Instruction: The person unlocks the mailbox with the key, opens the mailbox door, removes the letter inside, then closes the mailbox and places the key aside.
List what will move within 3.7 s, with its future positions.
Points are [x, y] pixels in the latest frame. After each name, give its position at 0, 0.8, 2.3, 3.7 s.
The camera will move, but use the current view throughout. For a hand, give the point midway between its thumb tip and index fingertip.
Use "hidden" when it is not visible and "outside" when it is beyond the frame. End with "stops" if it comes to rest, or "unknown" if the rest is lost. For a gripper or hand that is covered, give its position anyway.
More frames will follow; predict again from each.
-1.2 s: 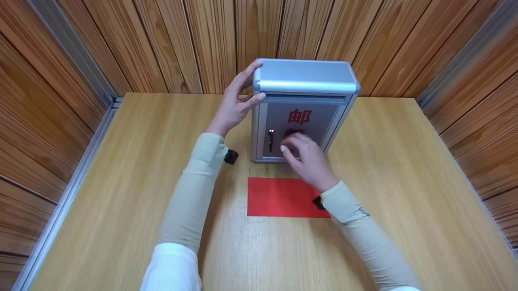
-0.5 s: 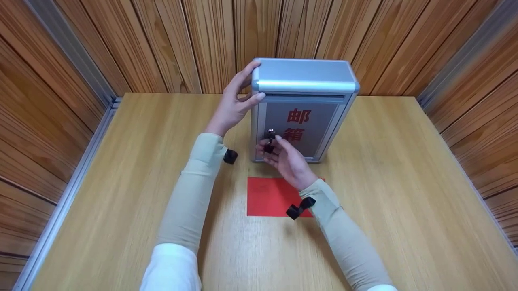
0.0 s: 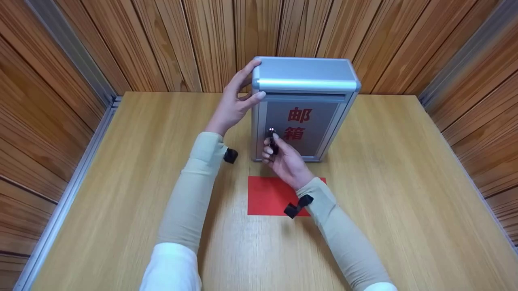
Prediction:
bunch of small keys: [273, 143] [272, 143] [270, 139] [319, 171]
right hand: [274, 140] [273, 141] [270, 146] [320, 174]

